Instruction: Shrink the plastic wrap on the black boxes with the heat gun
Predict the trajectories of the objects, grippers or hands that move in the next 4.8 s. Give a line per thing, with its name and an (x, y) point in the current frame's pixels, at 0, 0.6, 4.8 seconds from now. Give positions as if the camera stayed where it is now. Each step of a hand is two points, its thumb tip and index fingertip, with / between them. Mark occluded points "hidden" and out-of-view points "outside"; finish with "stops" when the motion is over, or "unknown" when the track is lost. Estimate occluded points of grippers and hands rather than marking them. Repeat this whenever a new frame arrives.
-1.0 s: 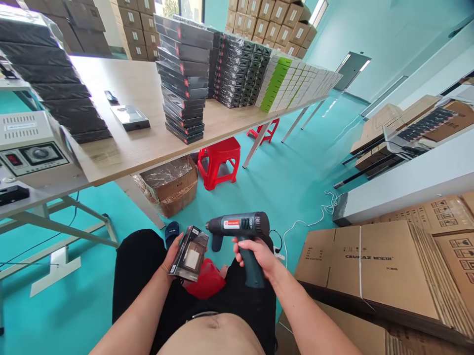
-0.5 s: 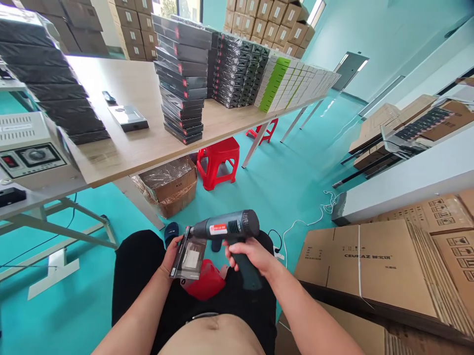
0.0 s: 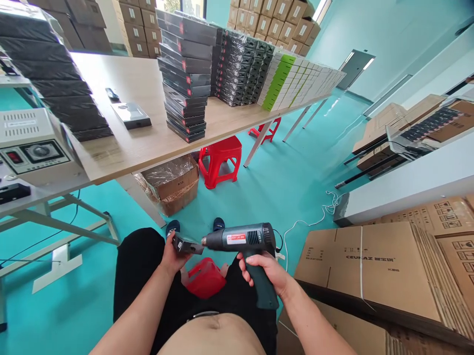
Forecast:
dark teal heat gun: (246, 246) (235, 254) (259, 234)
black plastic-wrapped box: (187, 246) (186, 244) (169, 5)
left hand: (179, 233)/(185, 235) (177, 234)/(183, 237) (201, 245)/(198, 235)
right hand: (249, 263)/(240, 261) (239, 272)/(231, 268) (262, 245)/(257, 245)

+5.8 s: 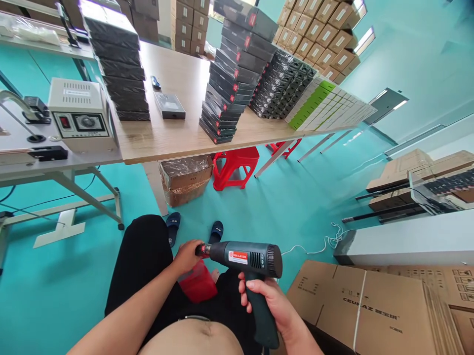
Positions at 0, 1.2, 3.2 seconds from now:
dark teal heat gun: (250, 264) (264, 275) (237, 236)
black plastic-wrapped box: (204, 250) (189, 241) (192, 243)
left hand: (208, 256)/(206, 251) (183, 229)/(194, 228) (185, 228)/(197, 231)
right hand: (251, 282)/(242, 277) (271, 295)/(255, 291) (233, 255)/(227, 251)

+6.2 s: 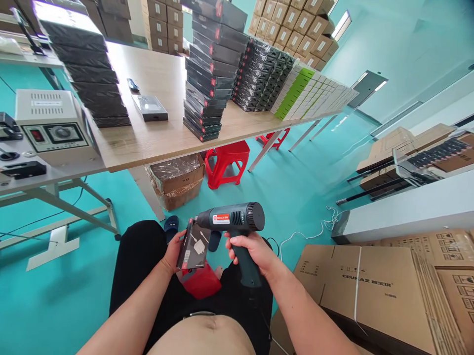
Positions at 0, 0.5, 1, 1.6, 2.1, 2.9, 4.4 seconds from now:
dark teal heat gun: (236, 225) (243, 250) (240, 263) (247, 248) (233, 251) (240, 244) (251, 260)
black plastic-wrapped box: (195, 247) (194, 243) (191, 241) (190, 239) (187, 235) stops
left hand: (189, 232)/(199, 235) (187, 231)/(198, 233) (184, 230)/(195, 230) (179, 227)/(189, 229) (182, 227)/(186, 231) (180, 227)/(186, 230) (182, 241)/(183, 235)
right hand: (235, 240)/(229, 236) (246, 267)/(240, 264) (247, 279)/(239, 275) (242, 265)/(235, 261) (236, 267)/(229, 264) (233, 261)/(227, 257) (252, 279)/(243, 273)

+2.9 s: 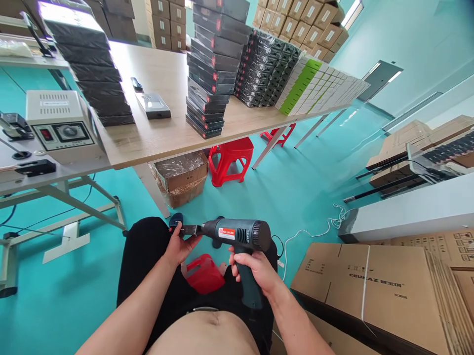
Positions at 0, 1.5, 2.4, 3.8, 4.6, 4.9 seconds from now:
dark teal heat gun: (240, 240) (252, 255) (253, 245) (242, 270) (260, 243) (254, 239)
black plastic-wrapped box: (191, 230) (188, 231) (196, 247) (190, 240) stops
left hand: (181, 223)/(187, 226) (183, 237)/(185, 231) (191, 240)/(192, 237) (185, 234)/(186, 233) (188, 228)/(204, 228) (190, 229)/(205, 229)
right hand: (233, 257)/(227, 252) (253, 274)/(243, 268) (250, 260)/(242, 254) (247, 292)/(238, 286) (263, 253)/(253, 249) (256, 247)/(247, 244)

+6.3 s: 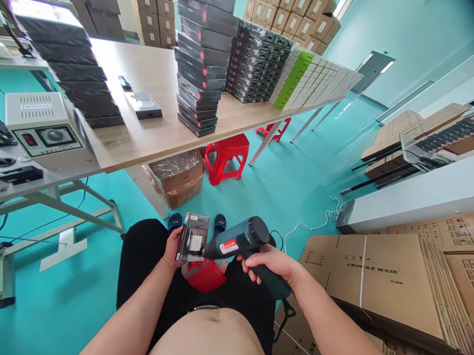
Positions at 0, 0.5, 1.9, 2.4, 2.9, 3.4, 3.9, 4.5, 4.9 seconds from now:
dark teal heat gun: (241, 245) (240, 243) (251, 242) (247, 242) (244, 246) (252, 242) (256, 256) (254, 252) (257, 247)
left hand: (186, 228)/(194, 229) (186, 228)/(194, 229) (179, 224)/(188, 226) (181, 224)/(188, 229) (181, 224)/(187, 228) (184, 229)/(188, 226) (183, 237)/(185, 230) (182, 236)/(185, 230) (192, 241)/(195, 238)
right hand: (247, 261)/(239, 258) (245, 259)/(238, 255) (248, 254)/(242, 251) (246, 255)/(239, 252) (238, 262)/(232, 258) (248, 253)/(241, 249) (257, 272)/(248, 266) (253, 270)/(245, 264) (255, 262)/(246, 256)

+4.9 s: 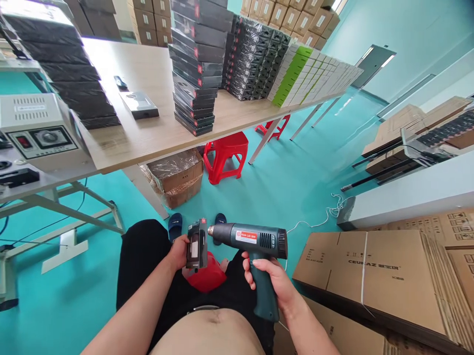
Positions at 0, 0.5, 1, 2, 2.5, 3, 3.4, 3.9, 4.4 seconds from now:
dark teal heat gun: (256, 246) (252, 237) (251, 267) (267, 250) (258, 245) (240, 259) (257, 263) (272, 247) (264, 243)
black plastic-wrapped box: (196, 246) (198, 250) (191, 238) (203, 239) (203, 238) (195, 236) (189, 235) (207, 236) (208, 237)
left hand: (191, 241)/(195, 238) (194, 244)/(196, 242) (184, 238)/(186, 234) (196, 242)/(201, 232) (196, 243)/(200, 233) unknown
right hand: (254, 261)/(245, 255) (252, 250)/(243, 245) (256, 289)/(245, 283) (268, 266)/(258, 260) (260, 262)/(252, 257) (248, 283)/(239, 277) (262, 284)/(253, 278) (271, 259)/(263, 254) (266, 258)/(257, 253)

